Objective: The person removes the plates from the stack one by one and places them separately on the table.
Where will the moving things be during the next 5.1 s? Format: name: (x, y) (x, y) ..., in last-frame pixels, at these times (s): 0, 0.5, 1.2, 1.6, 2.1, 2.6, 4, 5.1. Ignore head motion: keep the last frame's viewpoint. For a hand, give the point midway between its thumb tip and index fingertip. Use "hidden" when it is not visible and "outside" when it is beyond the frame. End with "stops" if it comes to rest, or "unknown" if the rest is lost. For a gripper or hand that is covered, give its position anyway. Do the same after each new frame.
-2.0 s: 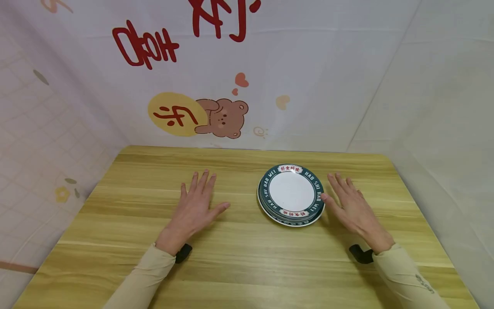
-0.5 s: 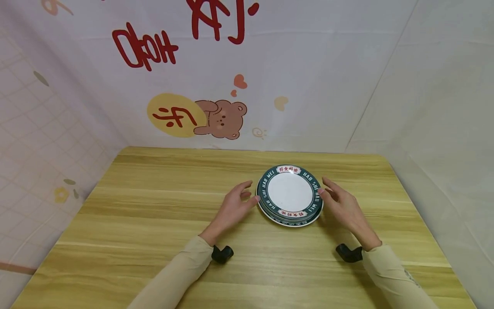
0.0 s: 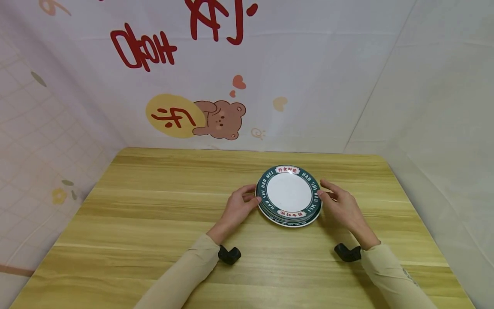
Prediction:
white plate with wide green lettered rim: (289, 192) (288, 192) (287, 193) (285, 193) (282, 192) (278, 192) (254, 186) (235, 187)
left hand: (259, 192) (260, 194) (260, 193) (259, 193) (259, 194) (254, 193) (225, 188) (204, 188)

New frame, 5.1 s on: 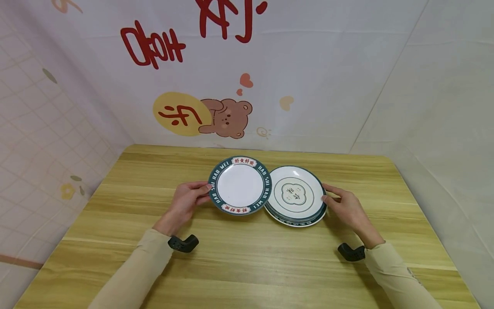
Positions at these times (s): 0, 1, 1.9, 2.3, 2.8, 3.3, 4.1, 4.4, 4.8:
white plate with wide green lettered rim: (240, 185) (230, 185) (228, 186) stops
left hand: (210, 186) (201, 186) (198, 185) (198, 185) (199, 186) (199, 186) (192, 181) (194, 179) (211, 182)

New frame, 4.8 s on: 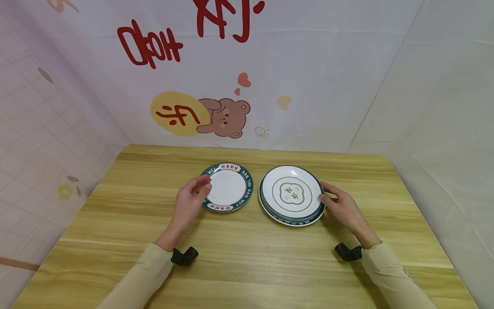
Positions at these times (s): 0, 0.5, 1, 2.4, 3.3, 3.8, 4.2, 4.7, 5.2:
white plate with flower outline: (291, 192) (291, 192) (291, 192) (291, 193) (287, 195) (284, 194) (283, 192) (276, 193) (267, 192)
left hand: (209, 181) (234, 189) (253, 197) (263, 199) (261, 198) (259, 196) (255, 196) (247, 194) (237, 193)

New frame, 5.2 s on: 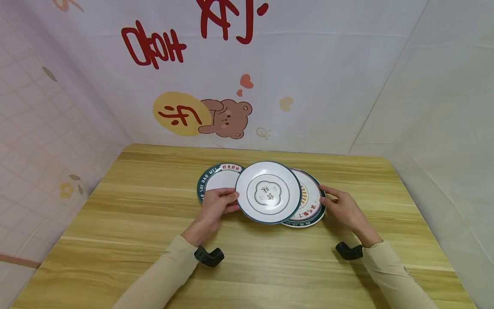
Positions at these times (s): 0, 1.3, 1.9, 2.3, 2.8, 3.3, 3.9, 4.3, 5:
white plate with flower outline: (268, 193) (244, 194) (229, 194) (220, 193) (210, 190) (199, 189) (191, 189) (184, 187) (174, 183)
left hand: (239, 193) (213, 193) (198, 192) (189, 192) (179, 190) (169, 191) (162, 190) (155, 189) (144, 188)

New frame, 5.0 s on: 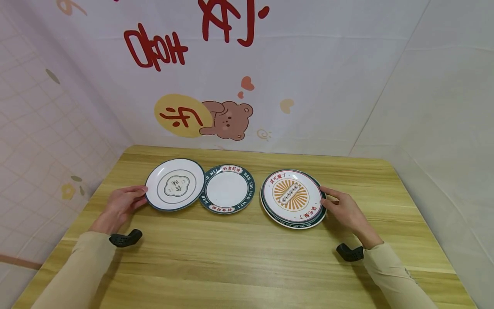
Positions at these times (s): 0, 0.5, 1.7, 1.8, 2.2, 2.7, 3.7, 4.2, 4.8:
left hand: (145, 189) (141, 189) (139, 190) (139, 190) (139, 189) (140, 188) (162, 182) (199, 189) (240, 202)

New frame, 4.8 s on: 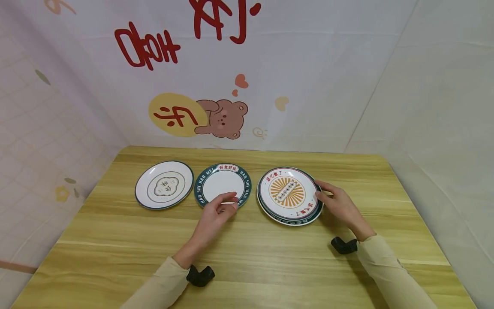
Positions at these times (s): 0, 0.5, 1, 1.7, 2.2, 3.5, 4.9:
white plate with orange sunburst: (288, 193) (288, 193) (288, 193) (288, 194) (286, 196) (282, 196) (264, 201)
left hand: (237, 201) (253, 203) (260, 203) (262, 204) (261, 205) (256, 202) (233, 203)

